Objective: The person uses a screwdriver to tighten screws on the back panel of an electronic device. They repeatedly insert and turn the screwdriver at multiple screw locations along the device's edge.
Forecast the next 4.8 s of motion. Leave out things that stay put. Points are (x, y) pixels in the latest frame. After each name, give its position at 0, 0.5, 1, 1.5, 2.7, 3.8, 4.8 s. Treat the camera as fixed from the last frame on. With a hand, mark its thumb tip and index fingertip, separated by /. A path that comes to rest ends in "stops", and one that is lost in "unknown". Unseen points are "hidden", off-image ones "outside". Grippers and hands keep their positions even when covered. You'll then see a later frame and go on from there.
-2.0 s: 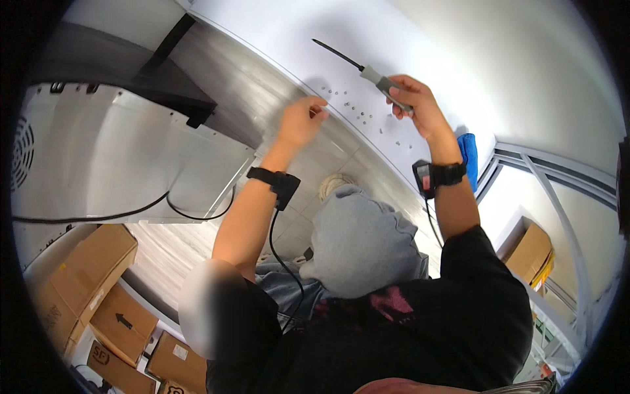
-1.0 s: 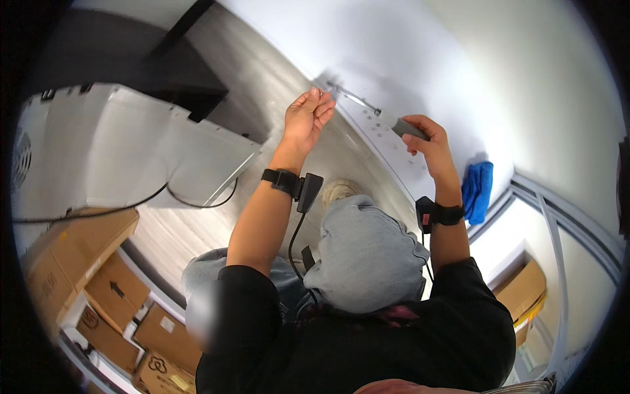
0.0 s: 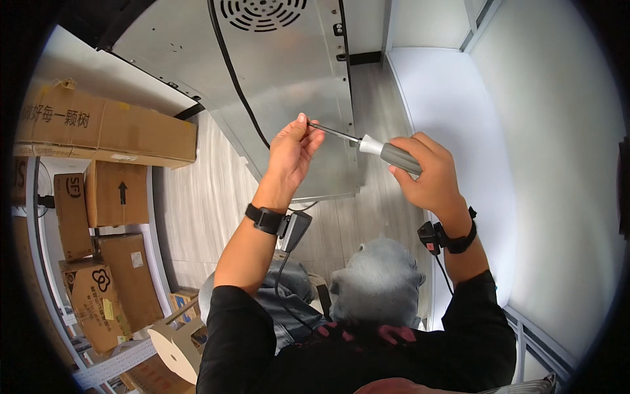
gray and white screwdriver: (370, 145) (376, 120) (369, 107) (362, 92) (357, 98) (354, 89) (352, 90)
small metal screw: (308, 122) (318, 78) (346, 28) (342, 19) (341, 25) (334, 10) (333, 11)
left hand: (300, 115)/(310, 122) (309, 68)/(319, 76) (338, 29)/(350, 31) (335, 19)/(344, 24) (333, 24)/(342, 27) (334, 27)/(352, 29) (344, 37)/(358, 47)
right hand: (398, 165)/(398, 144) (398, 153)/(413, 131) (370, 153)/(389, 138) (370, 132)/(377, 126) (359, 139)/(374, 133) (368, 122)/(359, 121) (358, 127)/(354, 128)

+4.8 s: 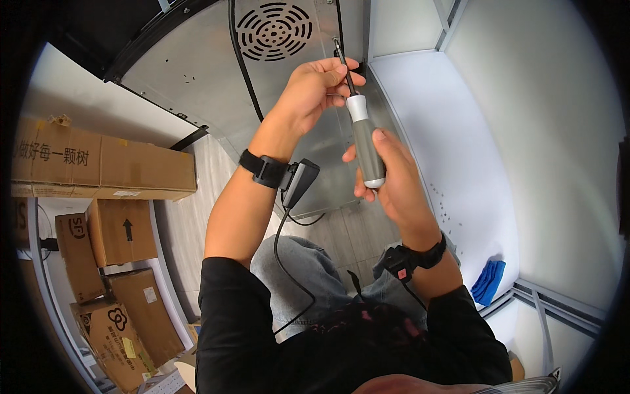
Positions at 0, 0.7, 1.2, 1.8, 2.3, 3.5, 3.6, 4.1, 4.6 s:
left hand: (343, 62)/(355, 69) (348, 63)/(355, 67) (341, 61)/(347, 53) (339, 55)/(345, 48) stops
right hand: (370, 139)/(362, 140) (378, 129)/(368, 135) (377, 132)/(366, 133) (386, 132)/(365, 135) (389, 134)/(380, 137) (385, 135)/(376, 145) (383, 135)/(375, 145) (400, 129)/(367, 152) (381, 137)/(368, 150)

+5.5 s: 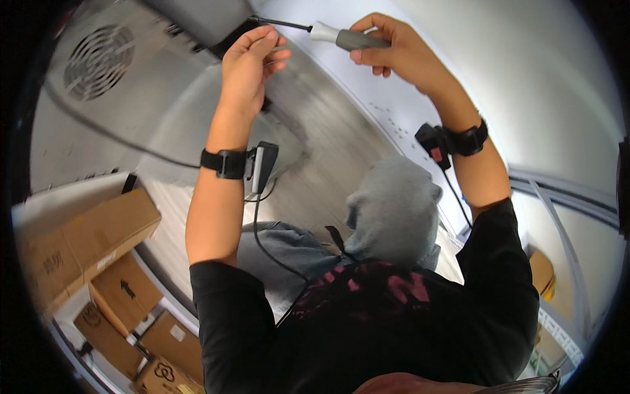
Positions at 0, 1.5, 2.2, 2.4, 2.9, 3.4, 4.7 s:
gray and white screwdriver: (325, 33) (402, 83) (325, 39) (264, 67) (270, 96) (265, 92) (248, 86)
small metal screw: hidden hidden hidden hidden (198, 67) (200, 59) (203, 37)
left hand: (275, 33)/(278, 29) (348, 100)/(347, 83) (175, 74)/(179, 65) (186, 65)/(192, 62) (183, 66)/(189, 63) (192, 60)/(198, 57) (197, 40)/(208, 34)
right hand: (355, 57)/(356, 40) (409, 100)/(410, 91) (355, 70)/(352, 48) (297, 97)/(299, 68) (293, 122)/(296, 97) (289, 121)/(293, 93) (264, 123)/(276, 98)

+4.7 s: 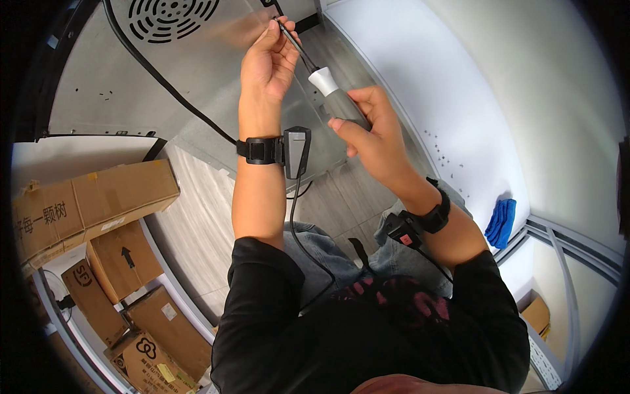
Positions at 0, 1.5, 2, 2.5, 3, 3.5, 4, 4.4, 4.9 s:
gray and white screwdriver: (324, 82) (315, 81) (319, 80) (323, 79) (314, 81) (315, 77) stops
left hand: (270, 22)/(282, 19) (283, 28)/(298, 28) (285, 32)/(298, 30) (290, 34)/(303, 32) (287, 38)/(300, 33) (290, 35)/(301, 33) (289, 34)/(302, 33) stops
right hand: (336, 123)/(348, 101) (341, 114)/(337, 113) (336, 115)/(340, 115) (331, 120)/(342, 108) (332, 117)/(333, 113) (337, 112)/(336, 110) (341, 105)/(334, 112) (346, 104)/(330, 124) (345, 103)/(330, 122)

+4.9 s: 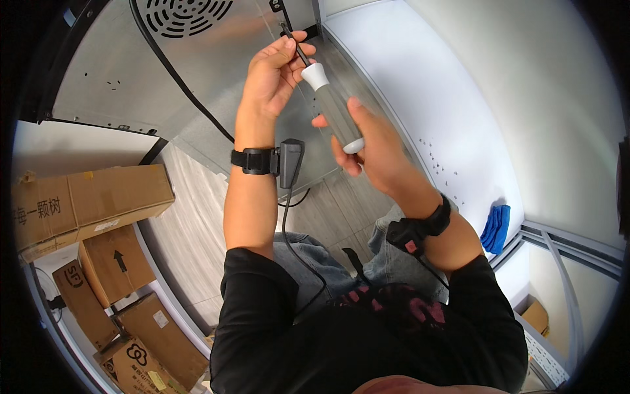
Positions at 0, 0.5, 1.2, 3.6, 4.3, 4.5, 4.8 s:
gray and white screwdriver: (317, 79) (319, 79) (320, 85) (314, 92) (472, 100) (465, 146) (456, 170)
left hand: (291, 37)/(304, 37) (289, 41)/(303, 33) (295, 42)/(298, 29) (299, 43)/(297, 29) (403, 109)/(408, 101) (414, 150)/(417, 143) (419, 156)/(420, 150)
right hand: (347, 104)/(331, 124) (353, 100)/(326, 118) (331, 115)/(334, 117) (338, 131)/(323, 132) (480, 122)/(478, 116) (469, 163)/(466, 159) (458, 185)/(456, 182)

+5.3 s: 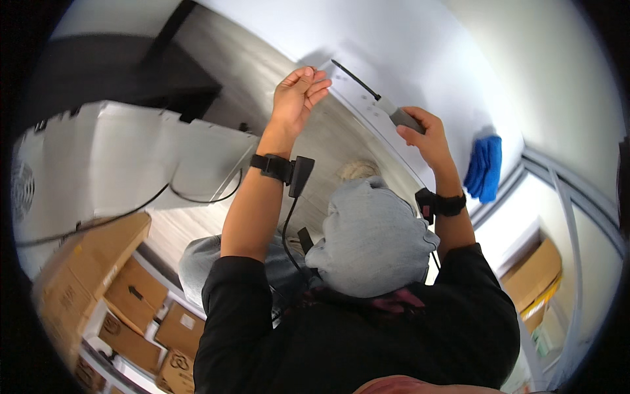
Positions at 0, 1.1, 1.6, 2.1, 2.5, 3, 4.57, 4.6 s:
gray and white screwdriver: (386, 106) (120, 138) (174, 133) (176, 121) (173, 119) (164, 137) (156, 130) (156, 130)
small metal screw: hidden (101, 136) (136, 114) (129, 114) (117, 107) (131, 87) (128, 83) (127, 84)
left hand: (308, 69)/(316, 71) (95, 140)/(101, 133) (128, 112)/(135, 111) (121, 115)/(129, 112) (142, 103)/(138, 86) (127, 93)/(132, 84) stops
right hand: (399, 128)/(398, 115) (147, 149)/(135, 110) (198, 150)/(199, 124) (200, 141)/(200, 113) (193, 144)/(202, 120) (178, 165)/(193, 143) (167, 147)/(183, 138) (167, 145)/(183, 139)

